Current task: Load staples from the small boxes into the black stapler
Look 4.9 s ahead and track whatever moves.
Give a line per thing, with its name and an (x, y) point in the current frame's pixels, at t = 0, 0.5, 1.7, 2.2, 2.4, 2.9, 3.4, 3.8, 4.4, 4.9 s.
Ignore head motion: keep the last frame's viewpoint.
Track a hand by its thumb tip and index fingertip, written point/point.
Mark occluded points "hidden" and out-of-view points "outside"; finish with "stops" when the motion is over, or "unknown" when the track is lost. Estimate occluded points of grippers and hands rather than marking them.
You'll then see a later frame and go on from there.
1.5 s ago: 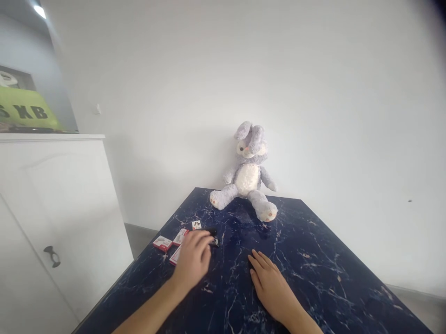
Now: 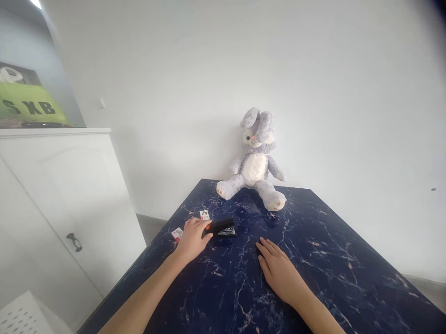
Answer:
black stapler with orange button: (220, 228) (238, 250) (248, 265) (251, 267) (251, 268) (253, 266) (254, 269) (256, 273) (252, 263) (249, 266)
red and white staple box: (177, 235) (177, 235) (177, 235) (177, 235) (177, 235) (177, 235) (177, 235) (224, 267) (222, 275) (221, 273)
red and white staple box: (191, 226) (191, 226) (191, 226) (191, 226) (198, 230) (222, 244) (236, 255) (236, 255) (236, 255) (251, 245)
red and white staple box: (190, 243) (190, 243) (190, 243) (190, 243) (190, 243) (215, 271) (234, 290) stops
small white box with black picture: (204, 215) (204, 215) (204, 215) (204, 215) (204, 215) (204, 215) (219, 223) (232, 239) (236, 235) (236, 235)
left hand: (212, 234)/(214, 222) (228, 256)/(231, 240) (237, 281)/(245, 251) (197, 220)/(196, 209) (207, 222)/(209, 212) (225, 261)/(231, 245) (221, 223)/(223, 215) (230, 241)/(237, 237) (231, 240)/(238, 235) (222, 284)/(237, 254)
right hand: (259, 256)/(256, 243) (255, 259)/(252, 248) (257, 272)/(253, 255) (261, 273)/(257, 265) (262, 274)/(258, 266) (262, 273)/(259, 270) (262, 277)/(258, 266) (263, 280)/(269, 276) (261, 274)/(263, 271) (264, 252)/(249, 237)

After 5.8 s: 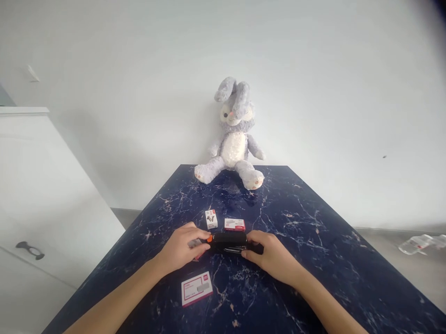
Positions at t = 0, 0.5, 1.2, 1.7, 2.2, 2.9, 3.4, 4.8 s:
red and white staple box: (196, 243) (196, 243) (192, 247) (194, 238) (222, 252) (210, 242) stops
left hand: (208, 245)/(211, 239) (209, 243)/(210, 247) (195, 245)/(201, 240) (195, 251)/(202, 237) (210, 250)/(221, 239) (203, 235)/(211, 232) (205, 234)/(211, 229) (207, 237)/(214, 232)
right hand: (247, 253)/(244, 250) (247, 250)/(246, 249) (264, 242)/(260, 238) (246, 250)/(242, 236) (234, 262)/(231, 240) (233, 257)/(230, 238) (238, 250)/(231, 245) (242, 250)/(236, 250)

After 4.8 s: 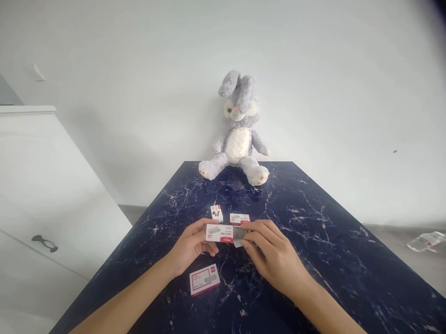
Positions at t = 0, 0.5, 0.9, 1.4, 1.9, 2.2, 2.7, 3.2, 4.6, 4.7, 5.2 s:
red and white staple box: (220, 234) (222, 237) (221, 237) (215, 233) (224, 235) (229, 242) (226, 239) (225, 237) (206, 226) (203, 221) (196, 223)
strip of silver staples: hidden hidden (238, 241) (260, 229) (250, 233) hidden hidden hidden hidden hidden (280, 228)
left hand: (214, 230)/(220, 226) (215, 230)/(220, 228) (215, 231)/(220, 228) (207, 224)/(215, 221) (210, 229)/(218, 225) (216, 237)/(224, 233) (214, 234)/(221, 229) (214, 234)/(220, 227) (203, 221)/(210, 213) (202, 219)/(202, 208) (201, 223)/(200, 211)
right hand: (248, 243)/(243, 243) (242, 251)/(237, 246) (247, 244)/(240, 244) (264, 220)/(259, 223) (242, 235)/(243, 235) (238, 241)/(240, 246) (241, 237)/(239, 245) (254, 227)/(248, 235) (260, 226)/(263, 235) (274, 225)/(271, 224) (281, 227)/(282, 226)

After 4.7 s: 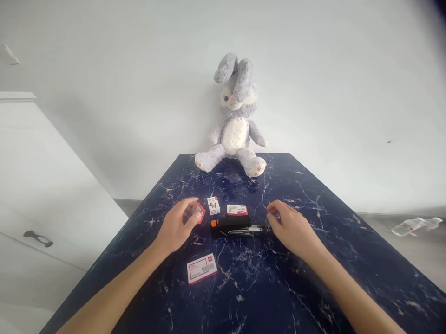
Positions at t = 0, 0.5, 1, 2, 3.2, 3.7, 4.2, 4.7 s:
red and white staple box: (198, 212) (190, 215) (187, 211) stops
red and white staple box: (201, 268) (201, 268) (201, 268) (201, 268) (201, 268) (206, 265) (219, 242) (224, 256)
strip of silver staples: hidden (276, 217) (271, 211) (256, 228) (256, 229) (260, 227) (256, 227) (259, 224)
left hand: (198, 211)/(199, 199) (198, 215)/(197, 203) (198, 217)/(198, 204) (211, 232)/(221, 220) (210, 231)/(219, 218) (213, 286)/(223, 255) (218, 256)/(230, 235) (212, 228)/(215, 216)
right hand: (270, 215)/(267, 214) (277, 216)/(278, 215) (270, 210)/(275, 212) (262, 229)/(262, 232) (263, 230)/(259, 230) (261, 229)/(261, 231) (257, 222)/(258, 228) (266, 230)/(263, 226)

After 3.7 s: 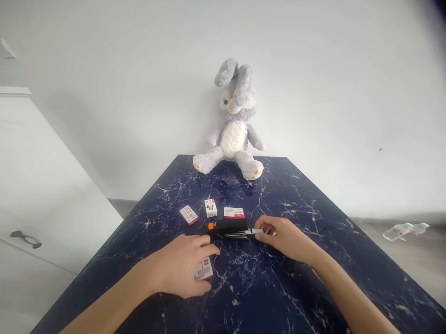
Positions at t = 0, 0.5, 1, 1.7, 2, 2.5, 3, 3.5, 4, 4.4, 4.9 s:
red and white staple box: (203, 269) (217, 245) (222, 259) stops
strip of silver staples: (257, 231) (253, 230) (256, 227) (251, 225) (253, 226) (249, 224) (250, 224) (247, 226) (230, 246) (227, 250) (228, 246)
left hand: (209, 291)/(220, 259) (215, 260)/(227, 239) (209, 231)/(212, 218) (212, 235)/(214, 225) (212, 234)/(214, 226) (212, 234)/(215, 227) (212, 234)/(215, 226) (209, 231)/(214, 222) (222, 248)/(232, 237) (223, 255)/(231, 246) (222, 249)/(230, 248)
right hand: (258, 233)/(258, 234) (254, 226)/(255, 232) (262, 233)/(260, 230) (254, 229)/(249, 225) (255, 229)/(252, 227) (251, 223)/(250, 226) (253, 221)/(250, 223) (253, 226)/(250, 228) (237, 242)/(234, 245) (228, 245)/(228, 247) (230, 252)/(225, 249)

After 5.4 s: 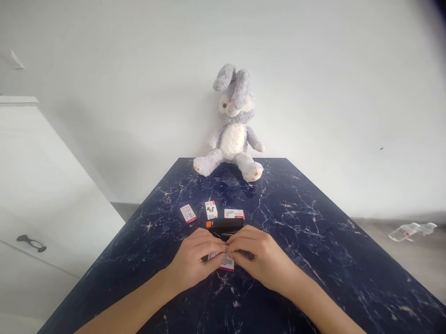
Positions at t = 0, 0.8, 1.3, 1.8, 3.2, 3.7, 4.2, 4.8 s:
black stapler with orange button: (225, 225) (225, 228) (226, 228) (228, 225) (244, 236) stops
red and white staple box: (187, 213) (187, 213) (187, 213) (187, 213) hidden (215, 202) (209, 215) (231, 227)
red and white staple box: (223, 262) (223, 262) (223, 262) (223, 262) (229, 237) (229, 243) stops
small white box with black picture: (211, 210) (211, 210) (211, 210) (211, 210) (208, 207) (217, 198) hidden hidden
strip of silver staples: (227, 250) (245, 231) hidden hidden hidden hidden hidden hidden
left hand: (222, 252)/(230, 249) (209, 235)/(215, 233) (207, 233)/(213, 219) (219, 245)/(221, 223) (202, 217)/(206, 208) (214, 212)/(222, 194) (216, 215)/(219, 208) (239, 220)/(232, 220)
right hand: (236, 248)/(229, 254) (252, 231)/(248, 234) (244, 237)/(252, 215) (238, 238)/(246, 205) (232, 261)/(224, 243) (244, 201)/(243, 207) (254, 204)/(256, 217) (252, 208)/(252, 217)

